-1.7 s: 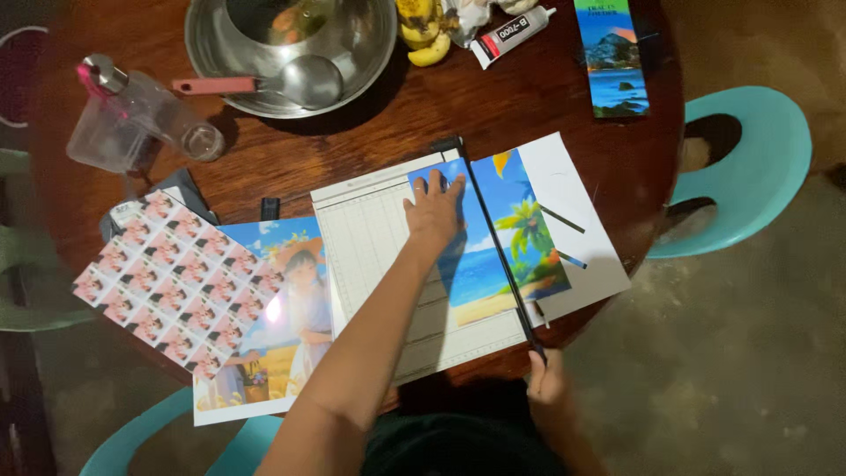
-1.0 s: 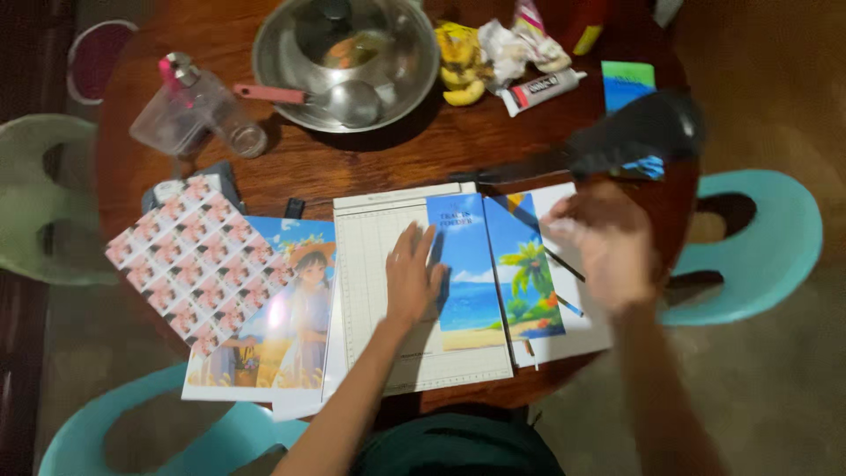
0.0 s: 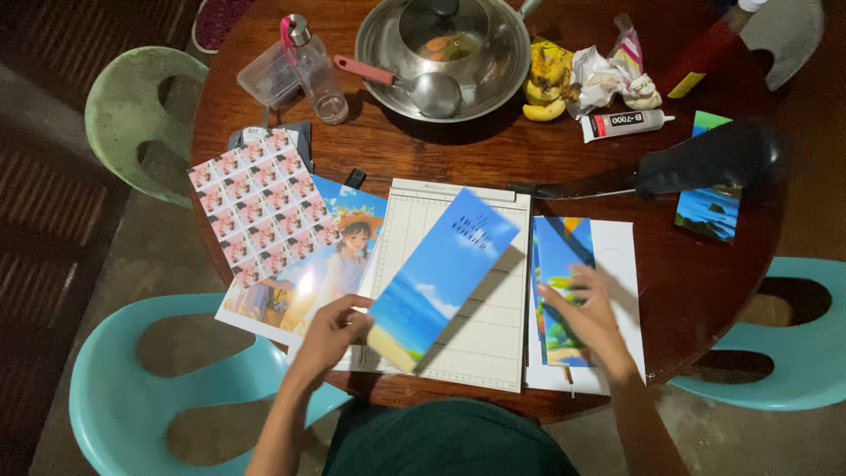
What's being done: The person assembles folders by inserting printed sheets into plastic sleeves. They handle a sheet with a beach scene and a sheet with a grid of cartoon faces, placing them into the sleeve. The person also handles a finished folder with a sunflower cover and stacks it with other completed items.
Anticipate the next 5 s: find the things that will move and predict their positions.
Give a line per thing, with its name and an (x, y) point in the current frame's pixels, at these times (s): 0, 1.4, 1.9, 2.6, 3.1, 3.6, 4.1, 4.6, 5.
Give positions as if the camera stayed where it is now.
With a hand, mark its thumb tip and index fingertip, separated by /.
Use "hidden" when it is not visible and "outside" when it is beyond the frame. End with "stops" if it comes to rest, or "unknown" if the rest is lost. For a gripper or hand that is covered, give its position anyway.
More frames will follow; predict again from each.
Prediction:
beach print with title: (443, 278) (723, 186) (714, 188) stops
palm tree print: (566, 291) (566, 291) (566, 291) (566, 291) (566, 291) (562, 280) (610, 274) (598, 300) (486, 333)
left hand: (368, 321)/(373, 311) (445, 313)/(448, 317) (441, 308)/(443, 311) (437, 321)/(440, 318) (438, 320)/(441, 319) (439, 312)/(440, 316) (442, 320)/(443, 320) (524, 362)/(536, 315) (413, 345)/(417, 334)
right hand: (539, 296)/(566, 275) (733, 196)/(784, 186) (540, 317)/(604, 280) (536, 306)/(607, 271) (543, 303)/(588, 264) (562, 267)/(565, 198) (658, 239)/(662, 236) (644, 225)/(638, 206) (566, 291)/(568, 284)

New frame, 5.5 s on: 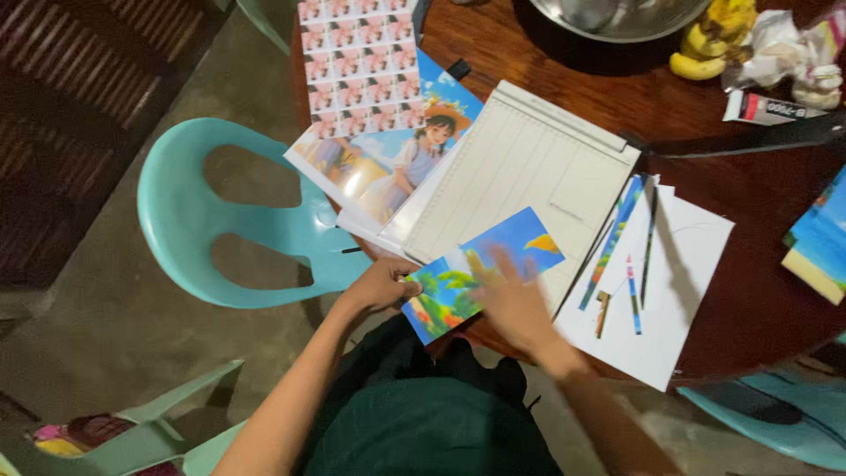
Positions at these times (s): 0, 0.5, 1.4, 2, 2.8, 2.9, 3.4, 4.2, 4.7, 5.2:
palm tree print: (481, 275) (479, 325) outside outside outside outside outside hidden hidden hidden
left hand: (418, 289)/(426, 278) (416, 288)/(429, 286) outside outside outside outside outside (401, 403)/(409, 426) (363, 204)/(375, 203) (347, 111)/(324, 104)
right hand: (479, 298)/(475, 265) (570, 351)/(563, 334) outside outside outside outside outside outside (483, 300)/(495, 274) (468, 205)/(488, 177)

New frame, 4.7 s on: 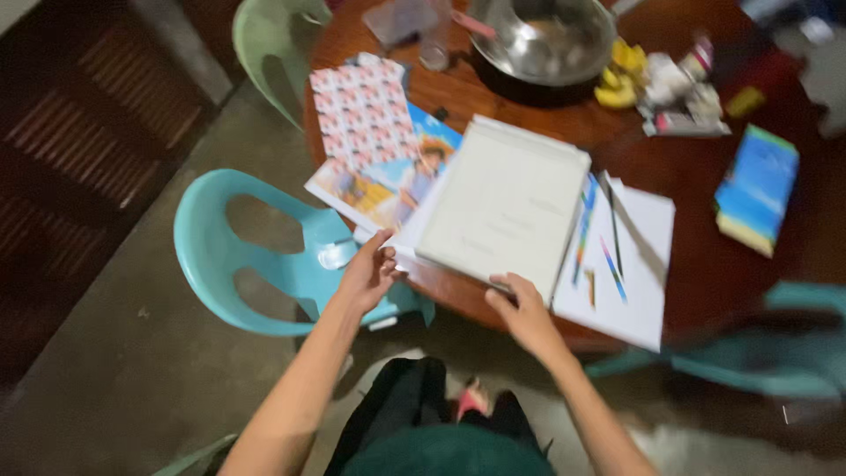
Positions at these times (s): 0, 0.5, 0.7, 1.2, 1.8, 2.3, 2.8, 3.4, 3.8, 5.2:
pink photo grid sheet: (365, 115) (370, 136) (355, 120) (273, 73) (285, 54) (345, 51) outside stops
sheet with two cartoon girls: (393, 175) (393, 175) (393, 175) (374, 169) (390, 144) (462, 147) (472, 153) (481, 133) (488, 119) (487, 110)
left hand: (381, 238)/(389, 238) (348, 178)/(326, 174) (329, 162)/(318, 160) (258, 137)/(254, 138) (270, 124)/(266, 125) (347, 121)/(330, 100) (425, 154)/(432, 152) (431, 156)/(432, 159) (430, 149)/(433, 151) (412, 128)/(425, 139)
right hand: (492, 300)/(496, 282) (463, 234)/(475, 213) (432, 197)/(442, 170) (408, 166)/(435, 126) (441, 137)/(456, 131) (526, 151)/(531, 146) (549, 115)/(551, 113) (518, 158)/(536, 135) (525, 149)/(552, 115) (530, 145)/(557, 118)

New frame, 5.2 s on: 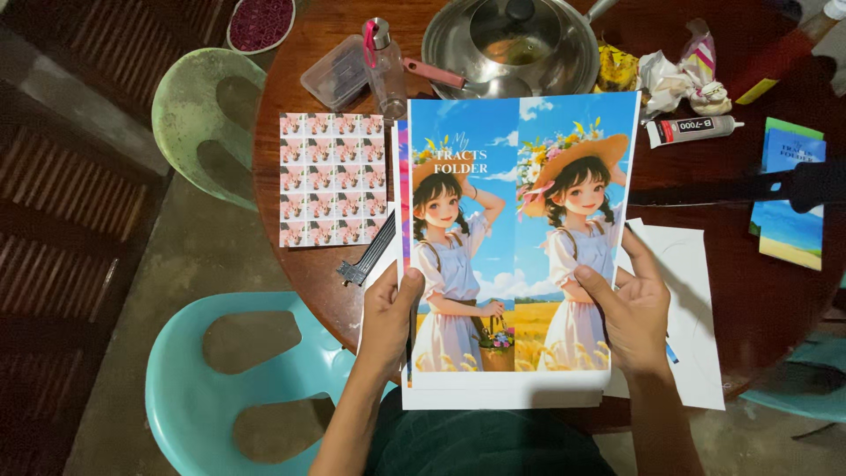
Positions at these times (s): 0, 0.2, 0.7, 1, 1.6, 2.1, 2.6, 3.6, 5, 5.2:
sheet with two cartoon girls: (518, 249) (527, 239) (537, 287) (600, 294) (500, 279) (545, 297) (544, 299) hidden (530, 251) (529, 282)
sunset landscape sheet: (403, 251) (411, 251) (422, 273) (430, 274) (416, 284) (471, 286) (467, 284) hidden hidden hidden
yellow sunflower sheet: hidden hidden hidden (351, 235) (405, 215) (379, 246) (355, 242) (478, 286) (329, 221) (284, 233)
left hand: (415, 270)/(433, 273) (406, 268)/(421, 269) (377, 269)/(384, 273) (376, 274)/(375, 266) (398, 263)/(414, 262) (326, 255)/(339, 249) (303, 257)/(317, 253) (434, 295)/(417, 277) (281, 254)/(289, 255) (247, 267)/(257, 264)
right hand: (579, 272)/(607, 223) (581, 274)/(610, 231) (586, 299)/(589, 280) (592, 318)/(586, 305) (550, 281)/(555, 266) (596, 306)/(593, 292) (592, 304)/(589, 294) (543, 283)/(536, 272) (562, 298)/(543, 285) (545, 332)/(527, 322)

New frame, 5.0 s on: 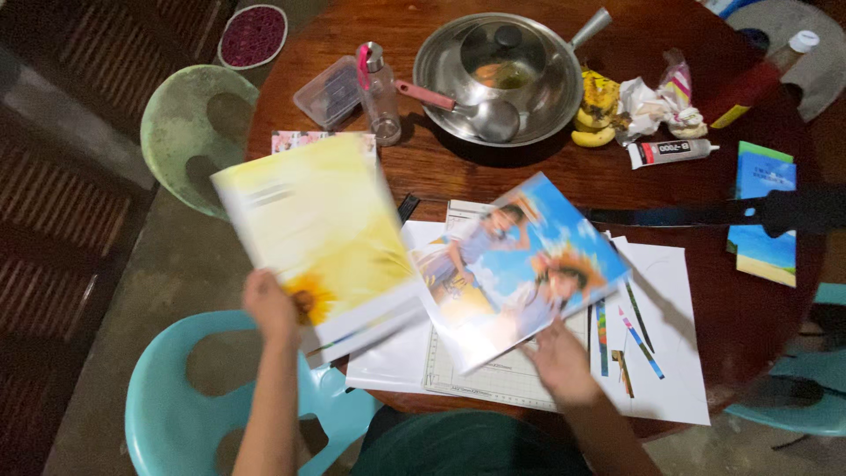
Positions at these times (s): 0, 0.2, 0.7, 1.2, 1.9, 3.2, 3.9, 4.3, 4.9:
sheet with two cartoon girls: (520, 271) (519, 300) (481, 333) (504, 312) (513, 281) stops
yellow sunflower sheet: (321, 242) (277, 254) (322, 251) (339, 246) (339, 238) stops
left hand: (273, 276)/(280, 276) (237, 289)/(247, 287) (298, 284)/(279, 273) (362, 278)/(340, 256) (434, 260)/(428, 235) (432, 257)/(425, 234) stops
right hand: (551, 317)/(533, 304) (535, 350)/(518, 341) (550, 364)/(566, 337) (591, 312)/(589, 309) (597, 279)/(591, 279) (593, 277)/(592, 279) stops

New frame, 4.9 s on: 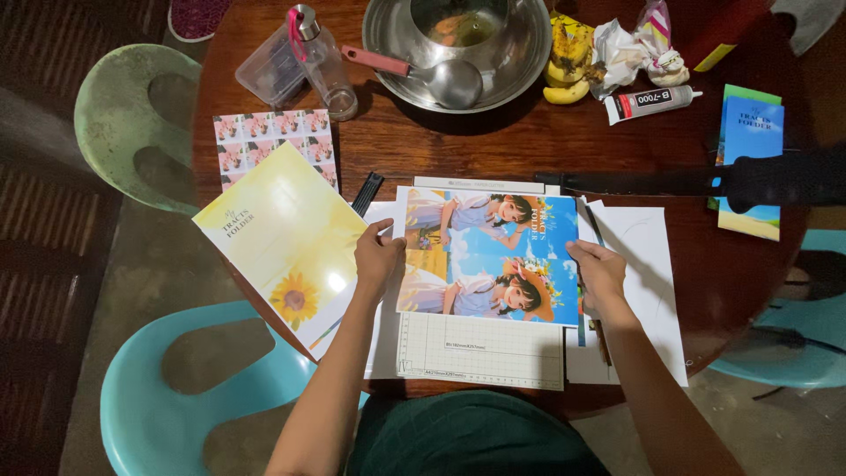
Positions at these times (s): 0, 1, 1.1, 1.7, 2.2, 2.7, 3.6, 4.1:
black paper cutter blade arm: (727, 181) (727, 181) (727, 181) (727, 181) (727, 181) (732, 184) (567, 308) (551, 315)
sheet with two cartoon girls: (486, 257) (482, 256) (483, 255) (484, 255) (475, 247) (471, 252) (467, 250) (462, 250)
left hand: (402, 243)/(391, 224) (495, 240)/(483, 204) (495, 241)/(483, 204) (494, 241)/(482, 204) (512, 233)/(510, 200) (520, 236)/(524, 206) (516, 237)/(527, 209) (518, 237)/(532, 211)
right hand: (569, 245)/(571, 244) (564, 246)/(569, 244) (565, 246)/(570, 244) (550, 277)/(562, 256) (505, 335)/(509, 295) (754, 213)/(726, 194) (586, 408)/(596, 408) (545, 412)/(552, 399)

